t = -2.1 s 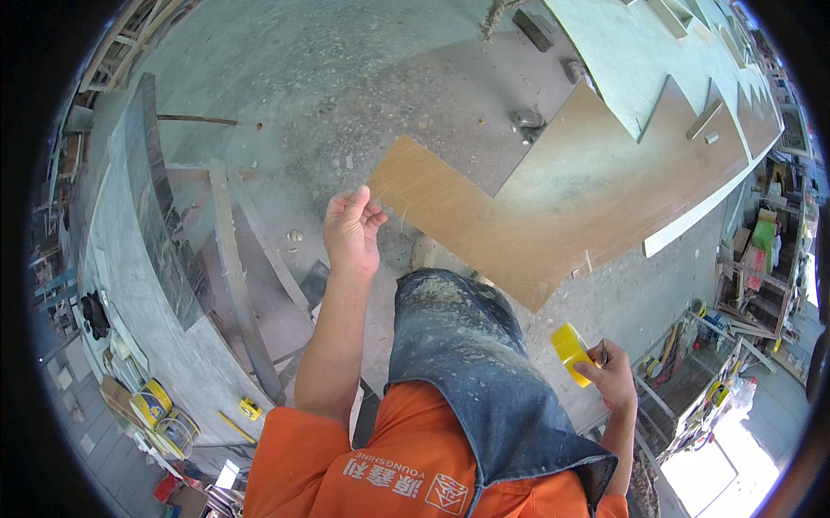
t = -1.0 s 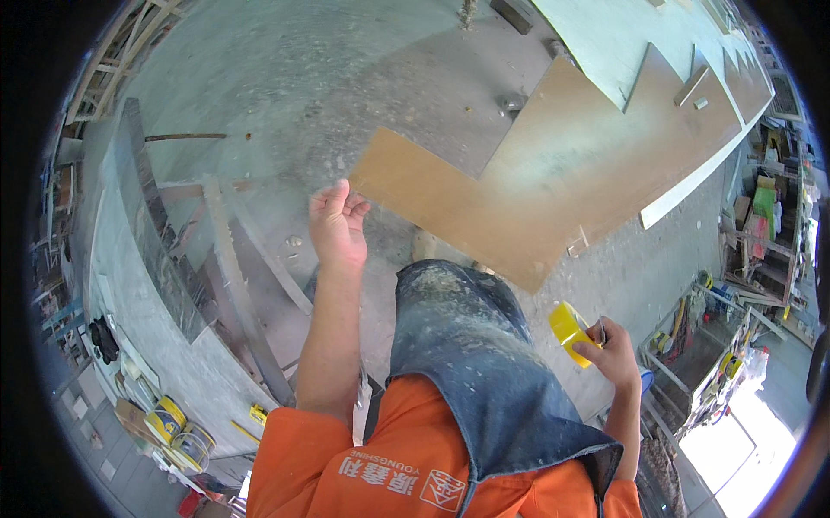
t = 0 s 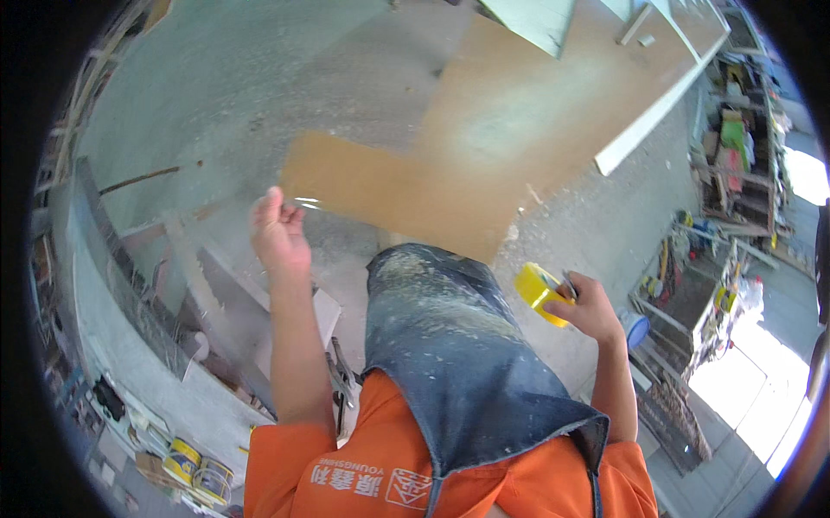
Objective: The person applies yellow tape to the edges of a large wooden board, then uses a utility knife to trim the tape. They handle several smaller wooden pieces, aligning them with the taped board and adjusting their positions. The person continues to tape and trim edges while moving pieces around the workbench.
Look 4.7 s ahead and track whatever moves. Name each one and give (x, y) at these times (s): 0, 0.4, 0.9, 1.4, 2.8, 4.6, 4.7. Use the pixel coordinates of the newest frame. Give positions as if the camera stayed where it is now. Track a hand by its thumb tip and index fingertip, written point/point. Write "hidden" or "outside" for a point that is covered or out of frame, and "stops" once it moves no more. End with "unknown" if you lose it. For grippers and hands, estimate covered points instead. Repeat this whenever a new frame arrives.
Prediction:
yellow tape roll: (543, 294) (541, 289) (536, 283) (541, 285) (518, 266) (541, 266) (548, 263)
utility knife: (568, 286) (562, 277) (555, 268) (563, 269) (558, 255) (578, 236) (586, 236)
left hand: (274, 190)/(270, 198) (266, 190)/(264, 197) (274, 191)/(271, 196) (370, 210)/(365, 209) (500, 265)/(494, 253) (569, 285)/(560, 275) (570, 279)/(563, 268)
right hand: (551, 305)/(565, 299) (548, 299)/(560, 292) (545, 291)/(555, 283) (549, 292)/(567, 286) (546, 275)/(544, 261) (569, 295)/(572, 268) (572, 291)/(578, 263)

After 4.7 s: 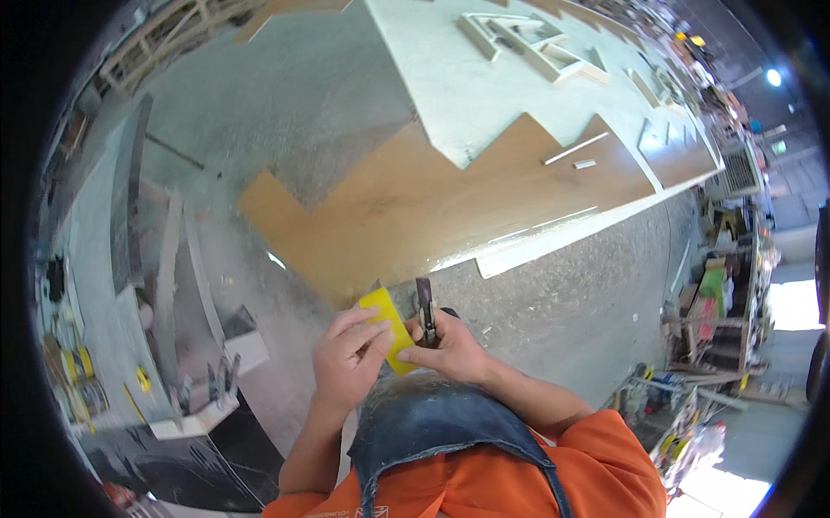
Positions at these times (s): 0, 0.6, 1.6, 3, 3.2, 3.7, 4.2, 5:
yellow tape roll: (389, 330) (448, 235) (437, 210) stops
utility knife: (427, 315) (479, 284) (436, 227) (192, 255) (256, 223) (502, 210) (511, 191) (511, 191)
thin wooden strip: (575, 148) (575, 148) (575, 148) (575, 148) (575, 148) (575, 148) (575, 148) (592, 137)
left hand: (386, 336)/(382, 325) (420, 251)/(411, 260) (249, 201)/(255, 201) (242, 186)/(239, 193) (213, 187)/(215, 194) (236, 229)/(232, 224) (296, 276)/(285, 239) (249, 346)/(245, 333)
right hand: (399, 358)/(415, 338) (450, 289)/(467, 277) (438, 233)/(435, 241) (199, 269)/(200, 283) (270, 231)/(265, 242) (485, 220)/(497, 231) (537, 168)/(549, 175) (552, 147)/(550, 160)

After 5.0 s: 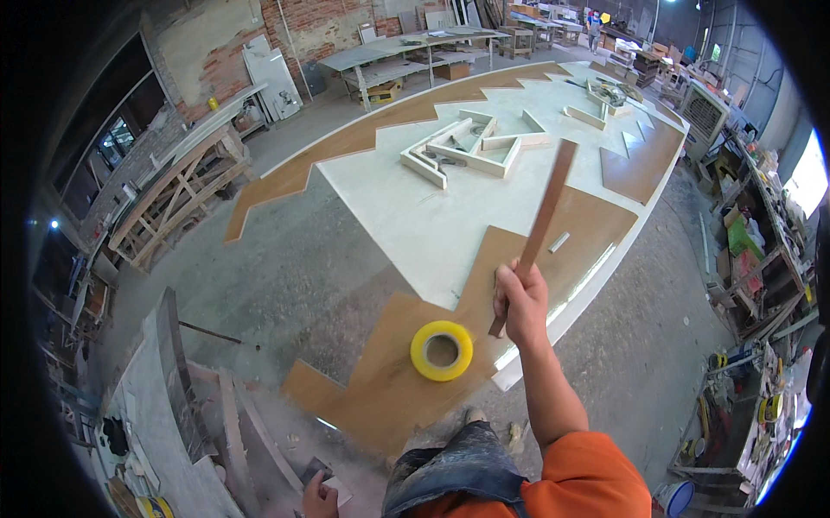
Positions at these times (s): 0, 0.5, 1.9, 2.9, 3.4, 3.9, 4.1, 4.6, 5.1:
thin wooden strip: (534, 238) (368, 450) (350, 471) outside (347, 502) (362, 488) (377, 494) stops
left hand: (329, 491)/(323, 482) (322, 478)/(323, 475) (257, 357)/(268, 344) (282, 314)/(293, 307) (285, 300)/(296, 304) (254, 331)/(259, 332) (250, 338)/(254, 336) (267, 381)/(271, 377) (264, 348)/(268, 351)
right hand: (503, 271)/(507, 281) (394, 482)/(395, 472) (314, 471)/(325, 450) (361, 517)/(373, 505) (338, 498)/(350, 488) (375, 495)/(384, 489) (387, 500)/(392, 490) (391, 490)/(395, 479) (389, 491)/(393, 488)

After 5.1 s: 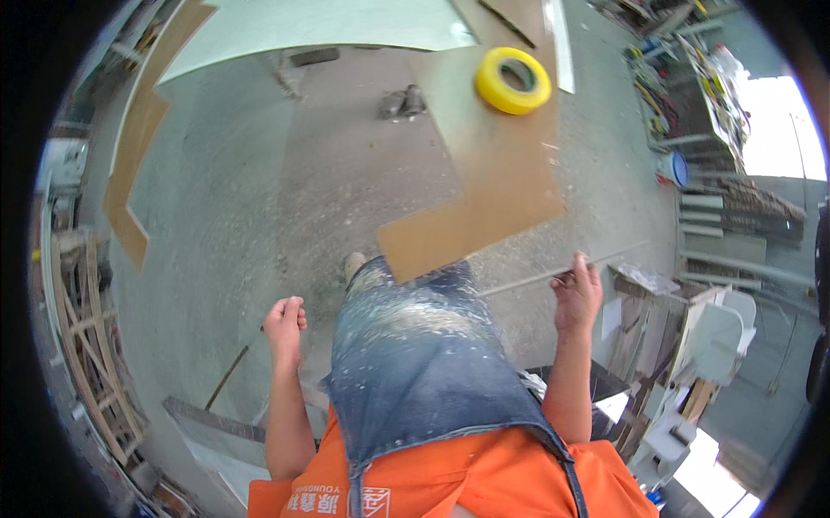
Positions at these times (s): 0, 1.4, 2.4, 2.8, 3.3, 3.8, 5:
thin wooden strip: (564, 271) (471, 244) stops
left hand: (296, 300)/(300, 298) (389, 288)/(390, 274) (397, 280)/(396, 272) (397, 278)/(394, 270) (383, 280)/(383, 274) (380, 280)/(377, 274) (394, 282)/(379, 269)
right hand: (581, 258)/(576, 254) (516, 234)/(505, 216) (514, 223)/(505, 215) (514, 221)/(506, 215) (507, 223)/(498, 214) (508, 222)/(496, 214) (515, 220)/(503, 212)

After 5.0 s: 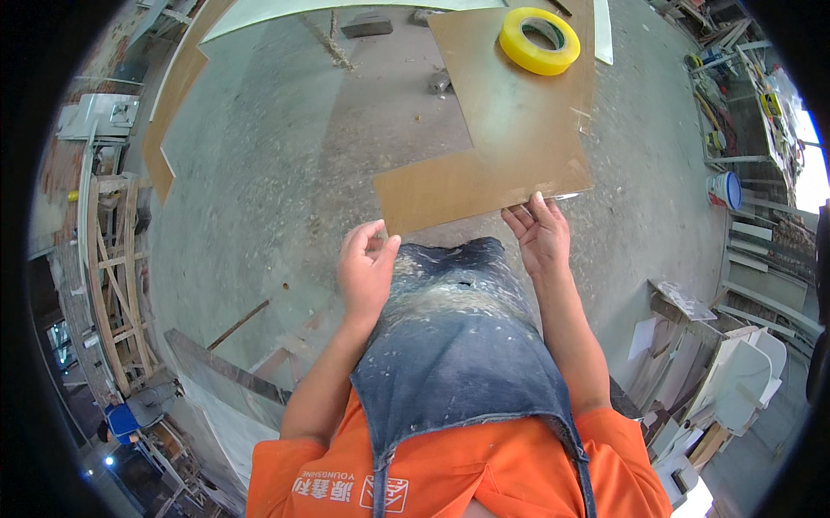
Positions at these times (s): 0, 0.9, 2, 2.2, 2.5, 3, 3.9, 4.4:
thin wooden strip: (490, 212) (491, 217) (502, 211) (499, 207) (495, 199) (487, 197) (472, 192) (461, 200)
left hand: (395, 240)/(382, 224) (401, 241)/(385, 234) (443, 229)/(434, 178) (459, 220)/(453, 165) (492, 204)/(497, 147) (542, 185)/(557, 134) (434, 212)/(451, 156) (329, 238)/(313, 200)
right hand: (539, 193)/(528, 184) (540, 197)/(529, 191) (538, 196)/(525, 188) (531, 195)/(518, 186) (525, 193)/(512, 183) (550, 196)/(505, 179) (549, 197)/(494, 178) (529, 191)/(496, 182)

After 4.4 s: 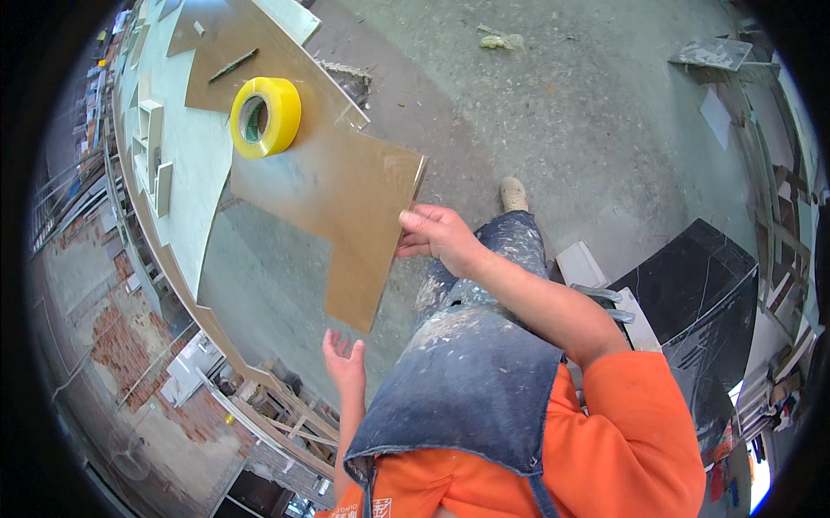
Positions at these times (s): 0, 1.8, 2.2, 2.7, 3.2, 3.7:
thin wooden strip: (398, 243) (427, 236) (437, 229) (442, 221) (443, 221) (443, 261)
left hand: (361, 342)/(334, 329) (382, 320)/(382, 313) (386, 318)/(390, 304) (389, 324)/(392, 307) (395, 316)/(398, 301) (375, 345)/(370, 339)
right hand: (406, 211)/(391, 220) (399, 256)/(398, 242) (392, 293)/(392, 282) (389, 314)/(390, 300) (449, 163)/(452, 163) (468, 57)/(474, 70)

